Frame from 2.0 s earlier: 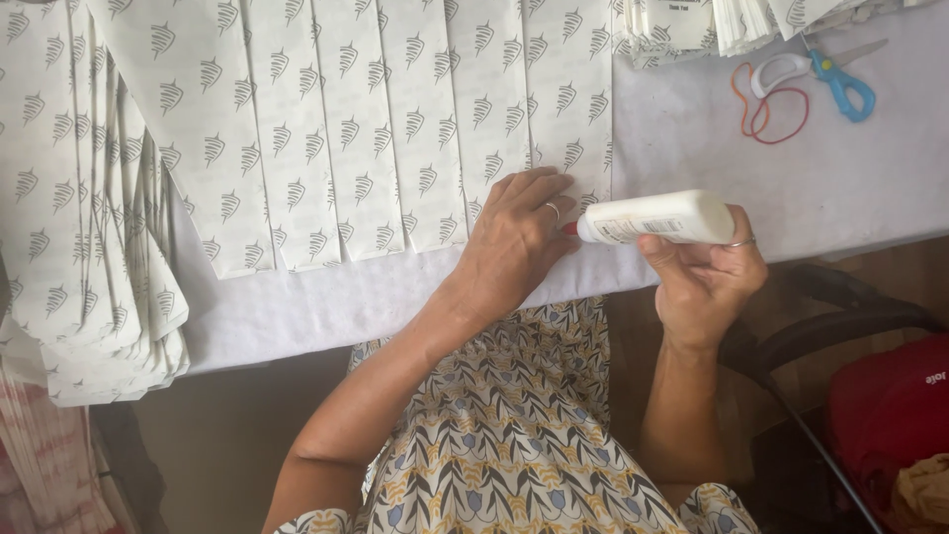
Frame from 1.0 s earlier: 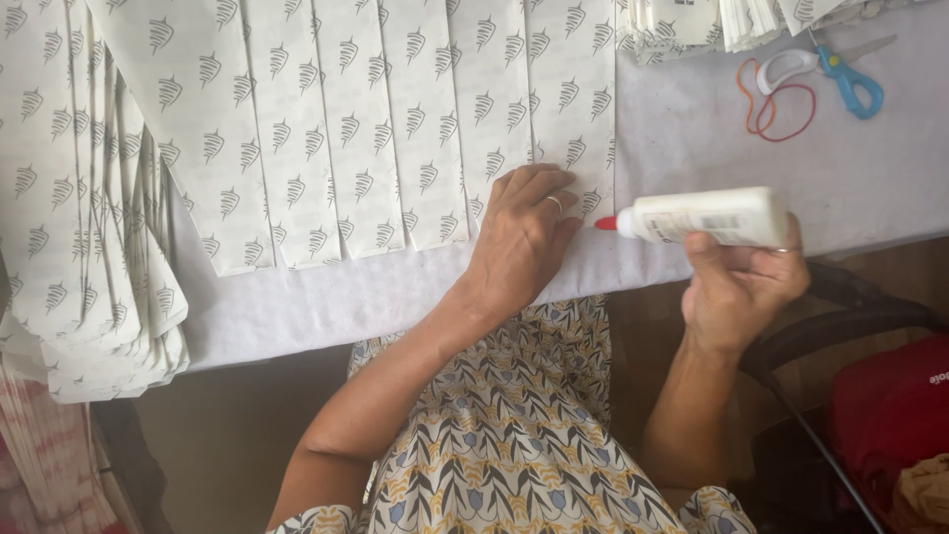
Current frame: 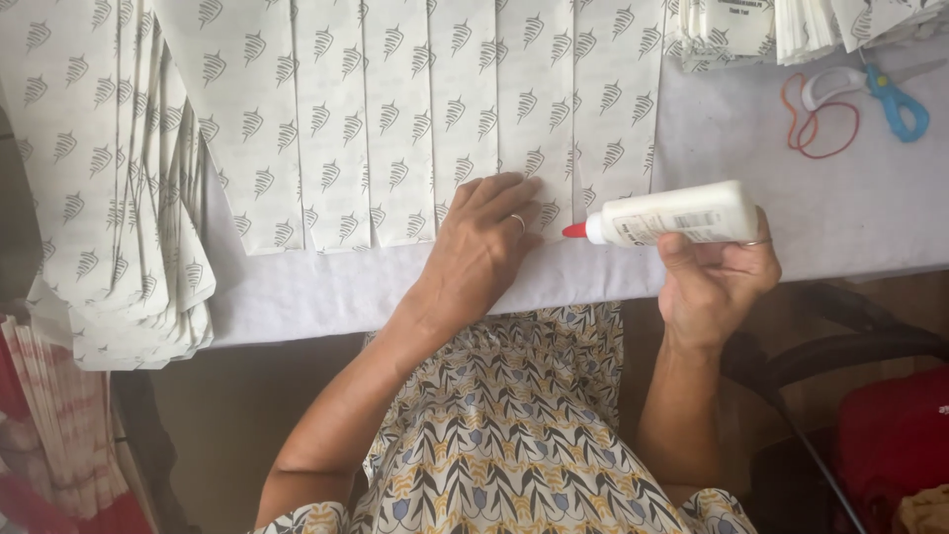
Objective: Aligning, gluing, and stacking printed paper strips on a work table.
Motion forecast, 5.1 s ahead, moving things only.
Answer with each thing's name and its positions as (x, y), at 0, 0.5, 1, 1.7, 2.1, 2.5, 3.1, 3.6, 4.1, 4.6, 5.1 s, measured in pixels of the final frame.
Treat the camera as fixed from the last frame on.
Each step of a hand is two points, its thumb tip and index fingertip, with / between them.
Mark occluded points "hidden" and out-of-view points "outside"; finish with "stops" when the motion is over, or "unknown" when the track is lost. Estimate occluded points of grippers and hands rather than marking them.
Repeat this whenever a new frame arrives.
white glue bottle with red nozzle: (670, 217) (646, 218) (619, 221) (622, 225) (695, 224) (613, 213) (547, 216) (530, 215) (598, 210) (452, 215) (502, 213)
left hand: (536, 231)/(531, 217) (538, 242)/(538, 211) (528, 219)/(539, 208) (521, 219)/(536, 211) (510, 213)/(536, 205) (456, 225)/(456, 217) (468, 250)/(459, 214) (451, 224)/(458, 213) (403, 213)/(407, 208) (395, 263)/(390, 217) (395, 246)/(389, 215)
right hand: (669, 233)/(707, 209) (635, 234)/(682, 206) (615, 236)/(659, 207) (621, 244)/(658, 214) (693, 238)/(735, 212) (609, 232)/(658, 196) (542, 234)/(577, 196) (534, 234)/(561, 197) (593, 226)/(635, 191) (457, 234)/(473, 199) (500, 231)/(524, 195)

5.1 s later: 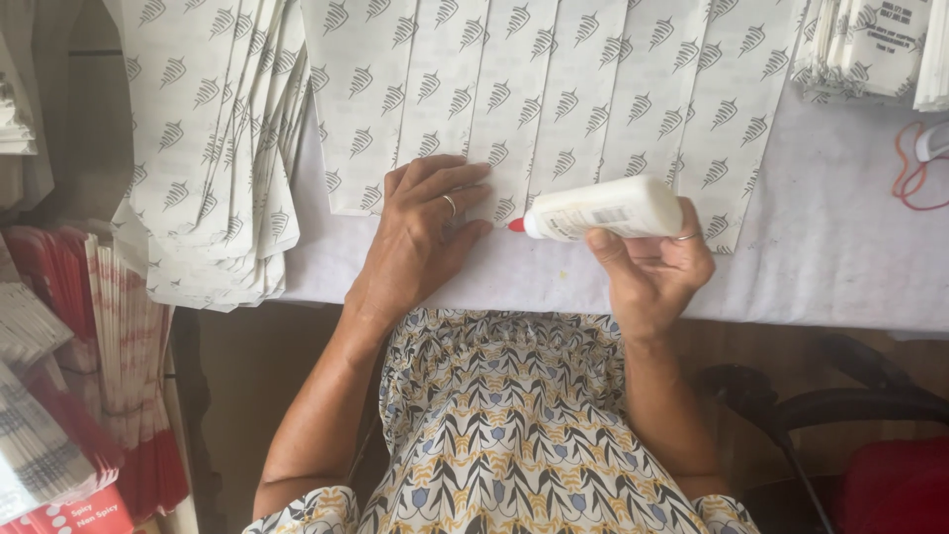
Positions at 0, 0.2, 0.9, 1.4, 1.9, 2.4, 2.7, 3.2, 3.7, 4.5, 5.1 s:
white glue bottle with red nozzle: (603, 211) (555, 207) (588, 198) (461, 191) (515, 195) (536, 193) (468, 176) (350, 170) (418, 173) (501, 164) (899, 222)
left hand: (487, 227)/(492, 194) (473, 211)/(492, 195) (413, 198)/(419, 190) (417, 245)/(416, 203) (423, 222)/(419, 194) (378, 200)/(404, 195) (334, 194)/(339, 190) (344, 229)/(336, 192) (337, 206)/(336, 185) (321, 193)/(349, 184) (666, 240)/(670, 223)
right hand: (598, 228)/(631, 196) (554, 226)/(583, 195) (585, 218)/(626, 183) (460, 214)/(483, 182) (513, 214)/(538, 183) (535, 214)/(562, 178) (468, 200)/(496, 157) (354, 195)/(372, 159) (413, 197)/(435, 165) (508, 186)/(541, 152) (884, 225)/(921, 193)

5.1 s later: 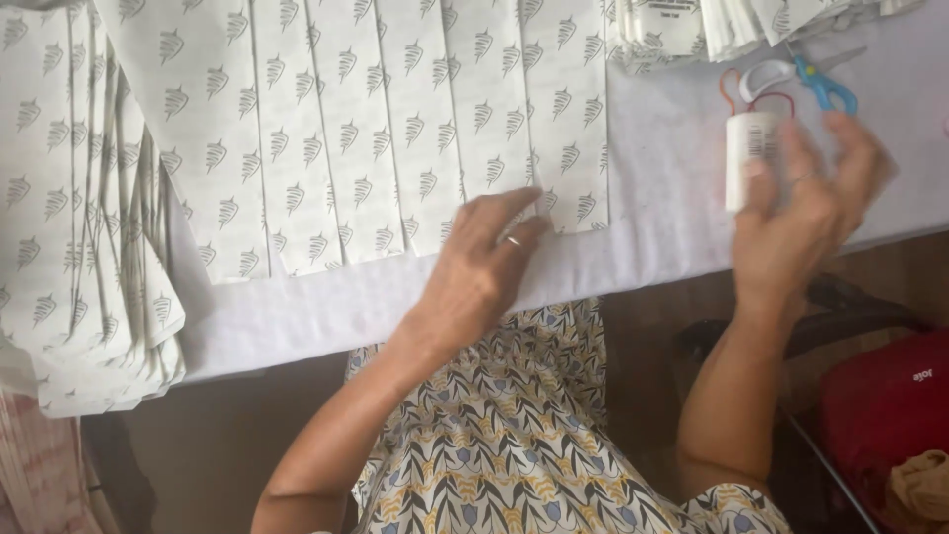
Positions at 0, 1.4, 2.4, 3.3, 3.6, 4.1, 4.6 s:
left hand: (539, 232)/(536, 215) (555, 215)/(552, 209) (547, 218)/(556, 203) (547, 221)/(562, 205) (518, 243)/(551, 221) (479, 247)/(489, 238) (487, 238)/(487, 241)
right hand: (743, 169)/(764, 133) (592, 200)/(623, 191) (598, 206)/(618, 187) (610, 202)/(613, 189) (624, 213)/(583, 193) (526, 240)/(523, 227) (531, 225)/(536, 227)

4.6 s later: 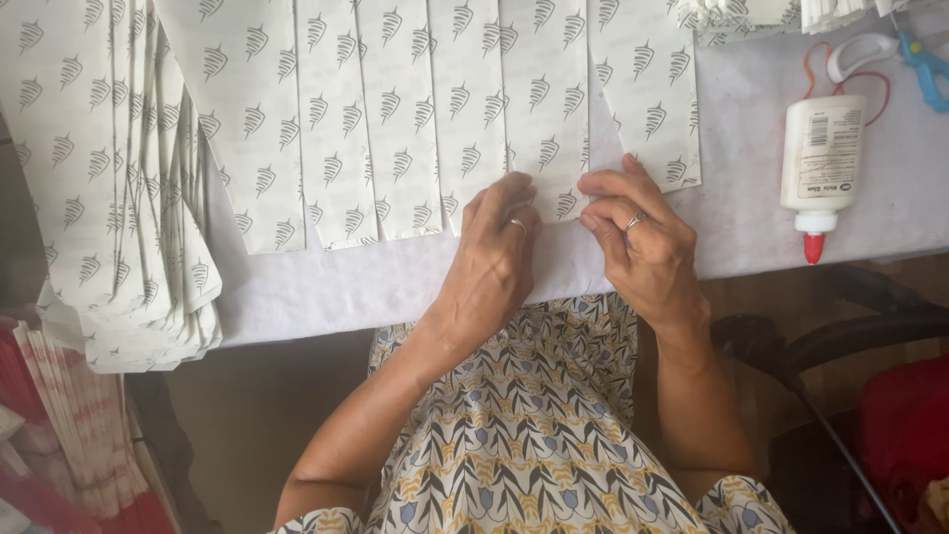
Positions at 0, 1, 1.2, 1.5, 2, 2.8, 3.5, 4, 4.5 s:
left hand: (529, 223)/(529, 226) (548, 214)/(536, 194) (523, 219)/(530, 197) (521, 213)/(534, 197) (509, 240)/(539, 211) (467, 240)/(470, 232) (473, 222)/(469, 224) (462, 222)/(462, 210) (464, 218)/(466, 205)
right hand: (578, 211)/(583, 213) (581, 201)/(583, 190) (574, 200)/(583, 190) (574, 199)/(583, 189) (595, 199)/(574, 186) (518, 227)/(510, 217) (515, 209)/(527, 219) (513, 206)/(524, 197) (506, 207)/(520, 195)

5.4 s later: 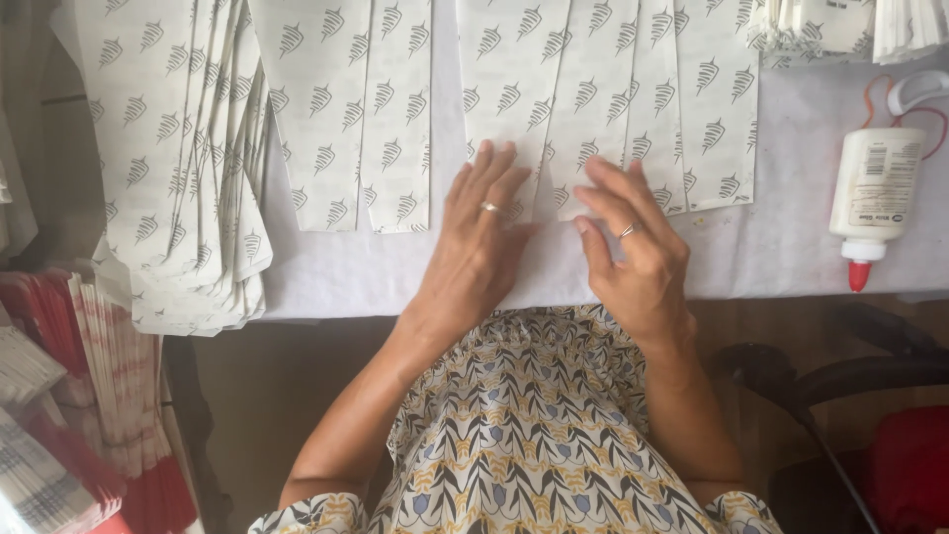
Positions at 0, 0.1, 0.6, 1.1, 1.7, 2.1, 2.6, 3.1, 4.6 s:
leaf-printed paper strip: (397, 114) (397, 114) (397, 114) (397, 114) (397, 114) (397, 114) (397, 114) (434, 117) (429, 117)
left hand: (524, 219)/(526, 174) (494, 228)/(500, 184) (482, 230)/(481, 227) (485, 214)/(476, 218) (471, 211)/(470, 193) (483, 206)/(471, 180) (439, 216)/(458, 185) (449, 215)/(448, 165) (422, 220)/(419, 223)
right hand: (576, 217)/(573, 185) (544, 225)/(542, 198) (521, 226)/(524, 219) (521, 210)/(533, 219) (524, 203)/(525, 193) (520, 205)/(526, 195) (540, 204)/(521, 192) (516, 216)/(512, 193) (462, 217)/(472, 222)

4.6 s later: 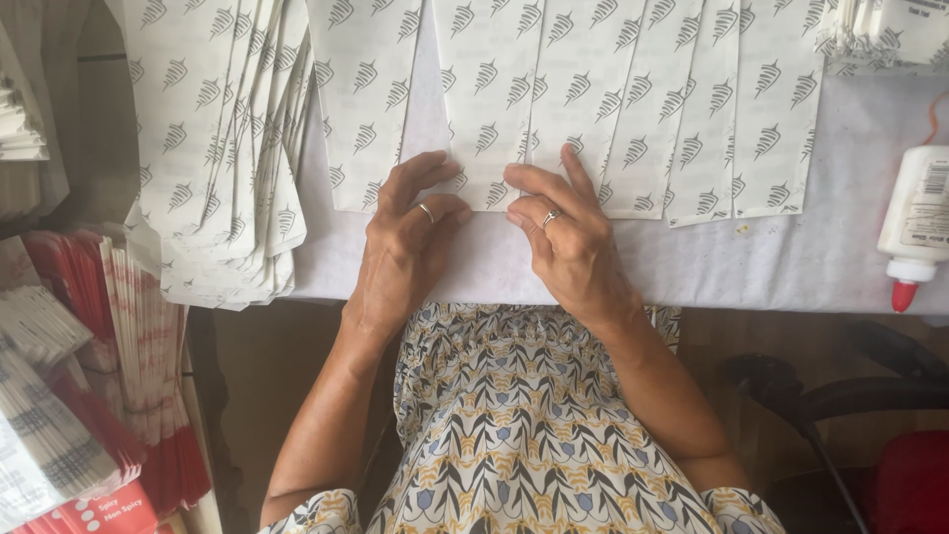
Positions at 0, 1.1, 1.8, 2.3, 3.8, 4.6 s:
leaf-printed paper strip: (363, 104) (363, 104) (362, 91) (421, 100) stops
left hand: (465, 208)/(461, 211) (485, 198)/(449, 171) (399, 177)/(405, 158) (409, 216)/(404, 171) (396, 213)/(397, 210) (400, 195)/(392, 203)
right hand: (505, 208)/(514, 214) (503, 197)/(512, 189) (509, 200)/(500, 186) (493, 204)/(476, 189) (436, 207)/(443, 207) (439, 194)/(451, 207)

